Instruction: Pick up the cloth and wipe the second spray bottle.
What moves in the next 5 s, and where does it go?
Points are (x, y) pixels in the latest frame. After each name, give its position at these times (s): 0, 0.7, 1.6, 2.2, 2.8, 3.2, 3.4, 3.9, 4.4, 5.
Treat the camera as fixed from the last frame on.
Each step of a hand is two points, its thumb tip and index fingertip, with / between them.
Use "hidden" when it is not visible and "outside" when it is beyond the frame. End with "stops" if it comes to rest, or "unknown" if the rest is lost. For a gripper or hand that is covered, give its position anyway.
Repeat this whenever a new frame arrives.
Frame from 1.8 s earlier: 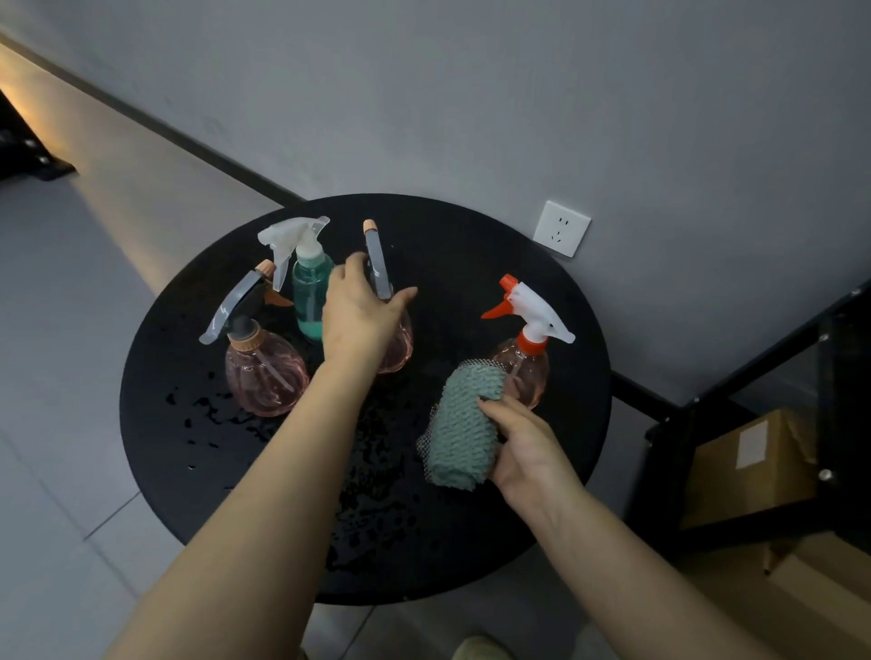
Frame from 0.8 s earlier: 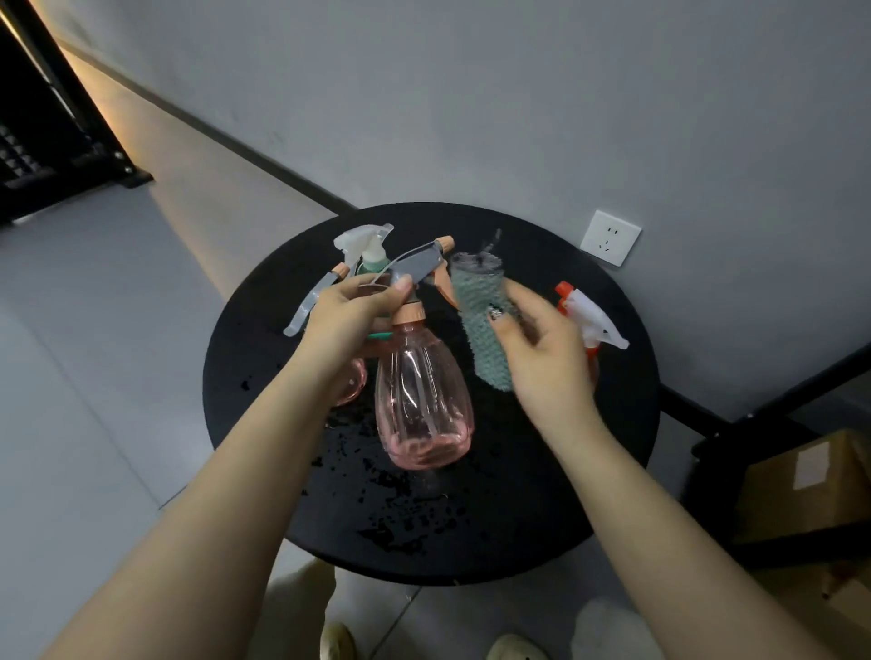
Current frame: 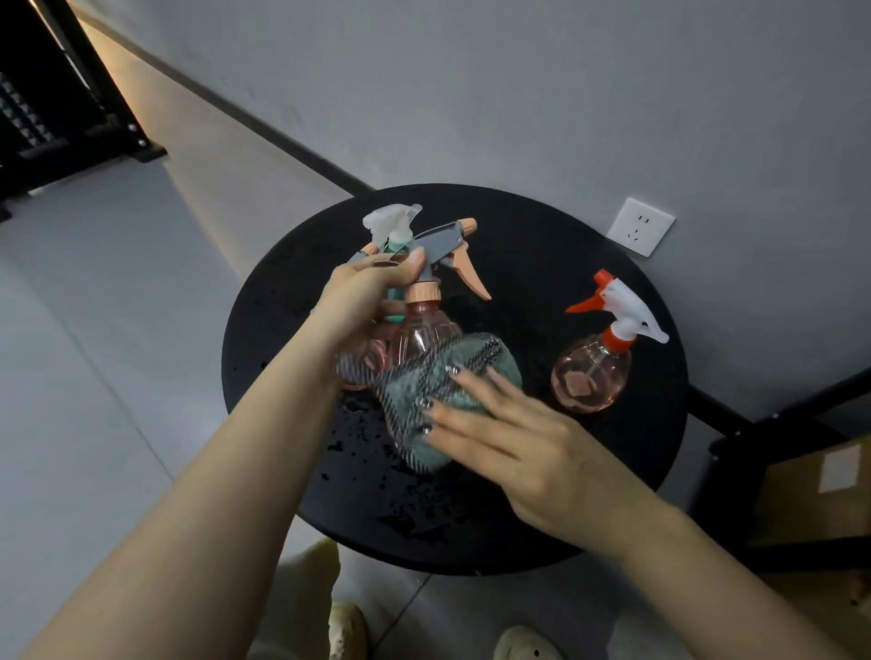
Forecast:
green cloth with mesh edge: (442, 395) (430, 343) (441, 350) (447, 411) (441, 406) (430, 372) (430, 344) (440, 427) (433, 356) (437, 378)
pink spray bottle with gray head: (427, 337) (440, 391) (445, 392) (436, 348) (428, 345) (437, 348) (441, 383) (432, 353) (442, 391) (447, 362)
left hand: (428, 257)/(427, 269) (451, 274)/(452, 286) (460, 282)/(460, 294) (443, 266)/(443, 275) (435, 260)/(435, 269) (449, 268)/(449, 278) (456, 278)/(458, 287) (444, 265)/(443, 276) (459, 280)/(462, 291) (463, 270)/(462, 285)
right hand: (491, 432)/(432, 413) (469, 377)/(427, 342) (453, 405)/(444, 339) (480, 437)/(434, 412) (465, 442)/(424, 425) (483, 403)/(430, 366) (470, 376)/(434, 331) (469, 467)/(431, 443) (497, 397)/(437, 351) (500, 405)/(446, 370)

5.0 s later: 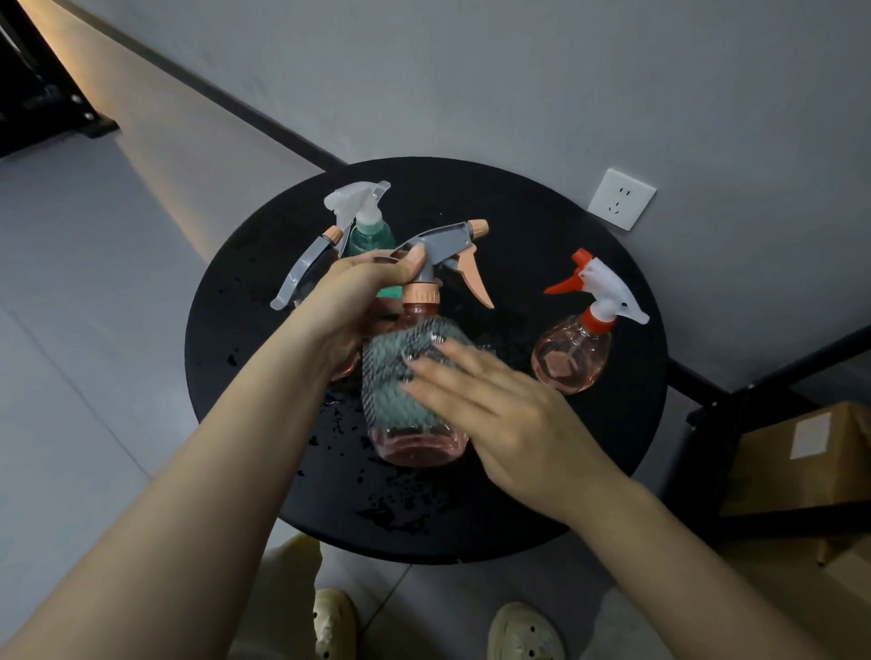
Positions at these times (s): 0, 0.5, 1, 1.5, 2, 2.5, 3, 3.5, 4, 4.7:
green cloth with mesh edge: (407, 373) (424, 419) (414, 348) (432, 376) (516, 454) (510, 337) (455, 316) (433, 404) (426, 339) (440, 339)
pink spray bottle with gray head: (419, 354) (420, 350) (432, 383) (421, 334) (455, 360) (469, 340) (450, 355) (435, 327) (438, 363) (445, 379)
left hand: (432, 254)/(432, 271) (430, 258)/(434, 270) (446, 268)/(450, 283) (423, 242)/(429, 258) (454, 256)/(468, 268) (489, 282)/(464, 282) (439, 300)/(459, 295) (433, 285)/(445, 288) (436, 297)/(453, 295) (442, 311)/(460, 308)
right hand: (475, 398)/(416, 364) (434, 497)/(412, 431) (423, 420)/(421, 336) (436, 436)/(430, 354) (466, 412)/(448, 355) (442, 396)/(484, 321) (487, 349)/(470, 293) (476, 421)/(430, 411) (481, 384)/(434, 343) (492, 374)/(447, 333)

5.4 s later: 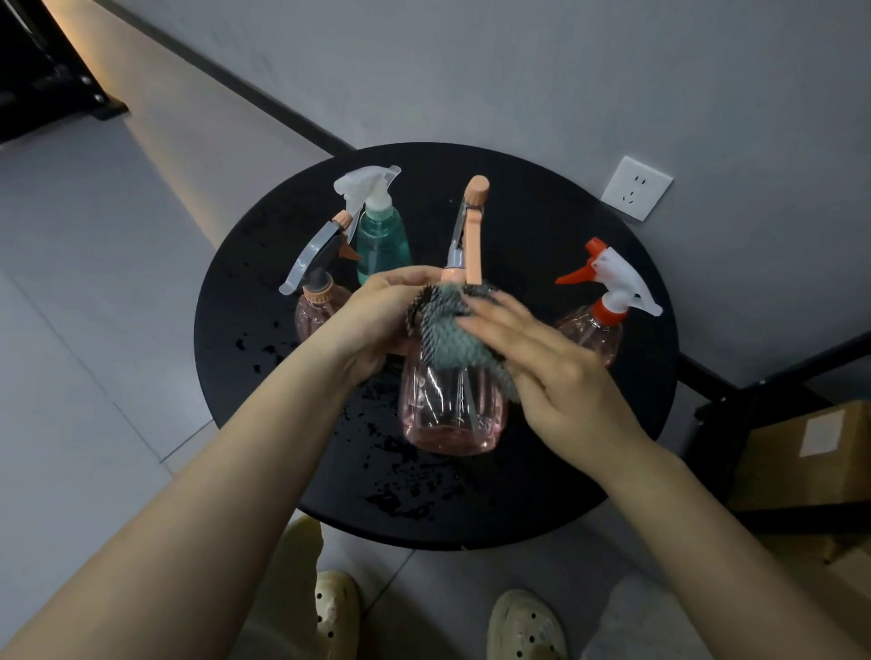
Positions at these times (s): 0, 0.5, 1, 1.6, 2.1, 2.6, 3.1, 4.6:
green cloth with mesh edge: (453, 332) (454, 400) (453, 343) (451, 345) (456, 393) (456, 333) (447, 370) (505, 443)
pink spray bottle with gray head: (455, 365) (443, 326) (455, 337) (457, 338) (446, 317) (459, 356) (451, 316) (474, 319)
left hand: (462, 295)/(471, 291) (451, 271)/(460, 276) (471, 287)/(476, 288) (472, 288)/(476, 287) (456, 270)/(464, 279) (474, 289)/(481, 291) (454, 276)/(468, 279) (466, 253)/(485, 261)
right hand: (510, 353)/(464, 308) (496, 423)/(449, 417) (507, 376)/(463, 340) (508, 371)/(459, 337) (495, 412)/(452, 406) (513, 364)/(470, 324) (510, 387)/(456, 364) (491, 383)/(473, 324)

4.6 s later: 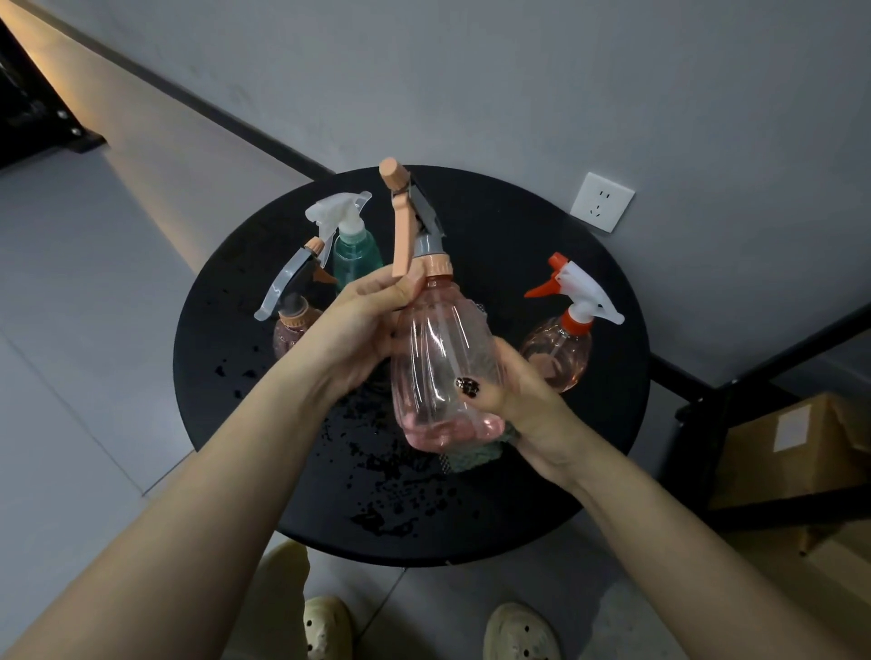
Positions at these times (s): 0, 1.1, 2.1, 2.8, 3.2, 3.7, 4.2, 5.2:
green cloth with mesh edge: (475, 455) (433, 336) (430, 391) (429, 371) (437, 327) (502, 381) (469, 339) (498, 388)
pink spray bottle with gray head: (441, 336) (429, 336) (413, 318) (425, 330) (439, 363) (447, 332) (421, 336) (435, 339)
left hand: (429, 275)/(449, 281) (423, 284)/(435, 294) (419, 276)/(431, 292) (437, 287)/(444, 311) (434, 304)/(450, 315) (447, 279)/(449, 293) (410, 253)/(392, 266) (410, 253)/(417, 246)
right hand: (456, 398)/(442, 341) (481, 378)/(439, 332) (497, 404)/(447, 384) (486, 395)/(440, 360) (467, 374)/(454, 302) (447, 413)/(459, 330) (417, 410)/(471, 311) (485, 360)/(460, 338)

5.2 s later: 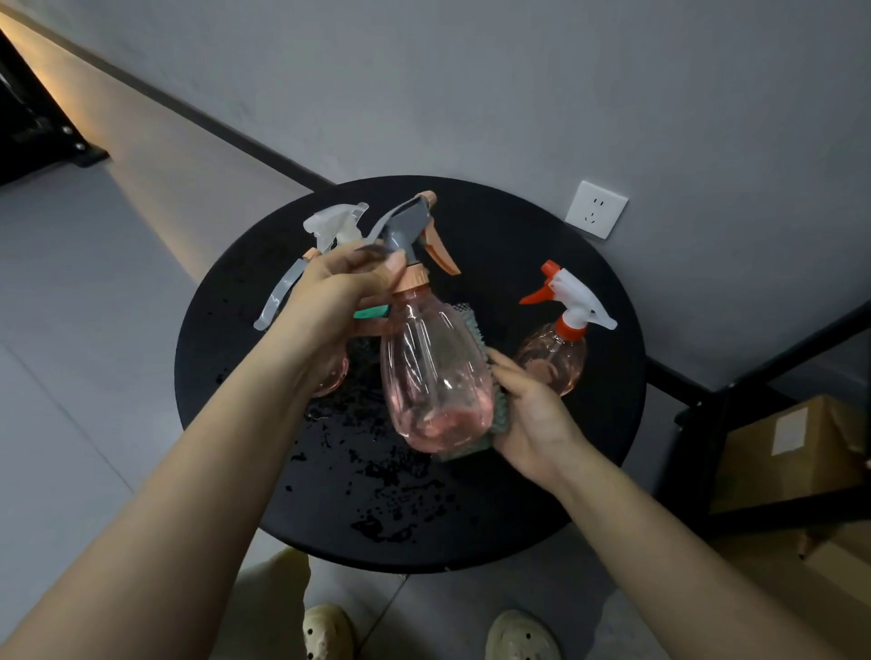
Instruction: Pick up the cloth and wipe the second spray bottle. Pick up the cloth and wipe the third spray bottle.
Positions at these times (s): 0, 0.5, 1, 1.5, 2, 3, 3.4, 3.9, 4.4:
green cloth with mesh edge: (493, 393) (526, 480) (607, 440) (524, 479) (427, 428) (320, 305) (329, 413) (319, 366) (340, 437)
pink spray bottle with gray head: (429, 346) (493, 371) (548, 396) (526, 395) (512, 393) stops
pink spray bottle with gray head: (316, 354) (316, 354) (316, 354) (316, 354) (316, 354) (337, 381) (313, 354) (351, 403) (336, 372)
left hand: (404, 263)/(411, 255) (487, 313)/(492, 295) (562, 377)/(564, 354) (534, 393)/(542, 365) (321, 284)/(286, 231) (317, 273)/(313, 288) (296, 261)/(296, 281) (336, 280)/(337, 302) (331, 270)/(333, 294)
right hand: (480, 366)/(454, 345) (520, 435)/(495, 448) (604, 411)/(592, 414) (522, 439)/(510, 447) (426, 398)/(415, 401) (358, 347)/(332, 302) (367, 441)/(322, 430) (372, 393)/(325, 360) (390, 452)/(335, 443)

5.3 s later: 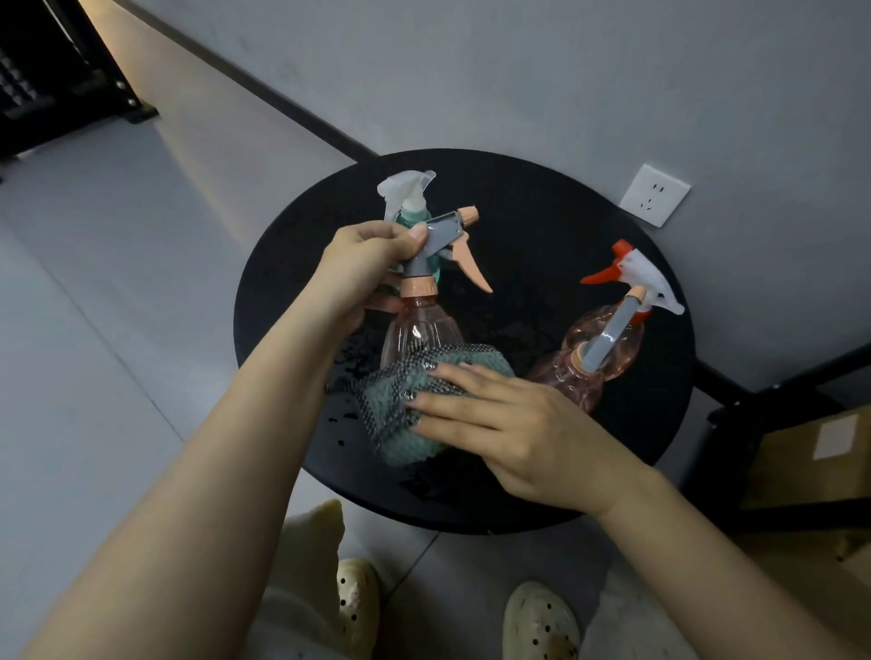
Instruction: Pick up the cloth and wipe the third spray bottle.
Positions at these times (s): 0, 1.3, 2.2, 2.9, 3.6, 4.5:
green cloth with mesh edge: (426, 399) (417, 411) (424, 402) (427, 426) (432, 425) (434, 409)
pink spray bottle with gray head: (422, 335) (412, 344) (425, 338) (425, 354) (425, 349) (427, 342)
left hand: (428, 229)/(425, 254) (423, 240)/(423, 263) (437, 240)/(434, 265) (443, 248)/(440, 273) (436, 240)/(435, 267) (433, 235)/(437, 262)
right hand: (471, 418)/(418, 410) (455, 440)/(409, 424) (471, 424)/(426, 403) (468, 450)/(426, 441) (482, 448)/(440, 436) (487, 431)/(447, 410)

